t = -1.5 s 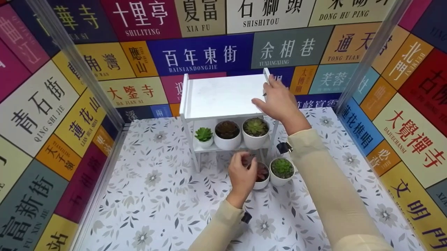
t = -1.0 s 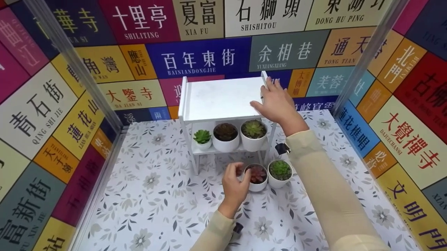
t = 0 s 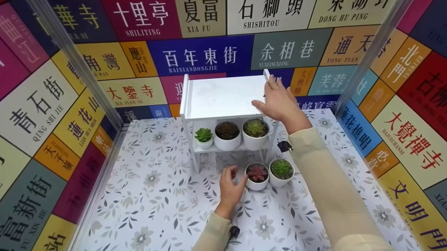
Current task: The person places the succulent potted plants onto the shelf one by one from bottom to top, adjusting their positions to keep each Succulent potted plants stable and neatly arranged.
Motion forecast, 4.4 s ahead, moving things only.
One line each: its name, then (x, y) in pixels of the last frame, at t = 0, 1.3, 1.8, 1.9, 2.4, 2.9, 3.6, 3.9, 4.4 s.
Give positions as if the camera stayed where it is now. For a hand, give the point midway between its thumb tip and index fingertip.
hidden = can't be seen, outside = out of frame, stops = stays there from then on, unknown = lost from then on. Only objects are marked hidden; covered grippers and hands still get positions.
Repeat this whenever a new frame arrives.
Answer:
left hand: (247, 168) (256, 169) (260, 171) stops

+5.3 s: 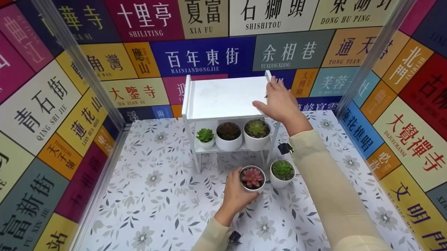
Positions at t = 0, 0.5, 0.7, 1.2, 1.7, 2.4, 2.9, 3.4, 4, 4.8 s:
red succulent in white pot: (252, 180) (243, 178) (238, 177) (233, 174) (226, 170) (223, 164) (221, 159) (218, 154) (213, 146) (207, 136)
left hand: (255, 176) (245, 176) (242, 174) (236, 171) (231, 167) (227, 161) (226, 156) (223, 150) (218, 143) (212, 133)

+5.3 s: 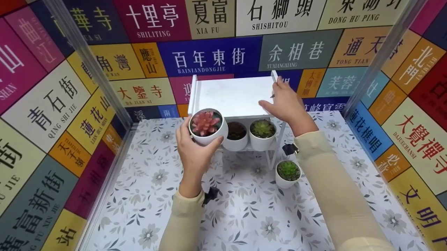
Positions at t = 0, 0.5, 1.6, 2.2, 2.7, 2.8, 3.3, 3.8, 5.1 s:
red succulent in white pot: (208, 127) (204, 120) (207, 108) (207, 108) (208, 107) (208, 107) (207, 107) (208, 105) (209, 100)
left hand: (211, 123) (208, 115) (210, 104) (211, 105) (211, 105) (211, 105) (209, 104) (208, 103) (206, 107)

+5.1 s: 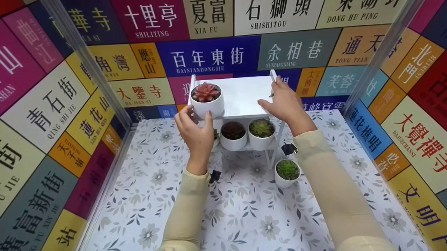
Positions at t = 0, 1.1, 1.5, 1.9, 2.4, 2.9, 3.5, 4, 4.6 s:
left hand: (205, 106) (212, 120) (219, 127) (231, 134) (253, 150) (263, 159) (272, 165) (277, 165) (280, 167)

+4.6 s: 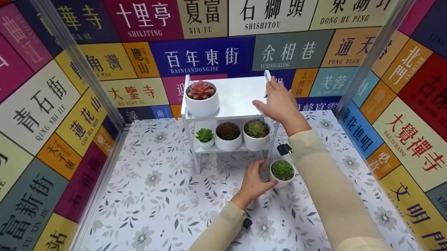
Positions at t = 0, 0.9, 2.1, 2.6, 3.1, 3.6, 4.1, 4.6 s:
green succulent in white pot with pebbles: (282, 173) (282, 173) (281, 171) (281, 171) (281, 171) (283, 176) (283, 179) (280, 183)
left hand: (275, 167) (279, 169) (285, 170) (286, 169) (287, 170) (287, 173) (287, 177) (284, 180)

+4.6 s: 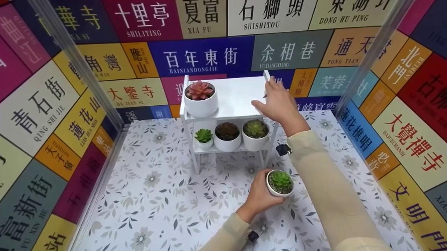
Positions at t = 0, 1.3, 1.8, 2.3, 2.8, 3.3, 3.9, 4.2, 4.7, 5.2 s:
green succulent in white pot with pebbles: (279, 183) (255, 163) (246, 152) (242, 143) (240, 138) (237, 133) (236, 124) (235, 119) (235, 113) (237, 106)
left hand: (284, 181) (259, 160) (250, 149) (245, 141) (243, 136) (241, 130) (239, 122) (239, 117) (238, 110) (239, 104)

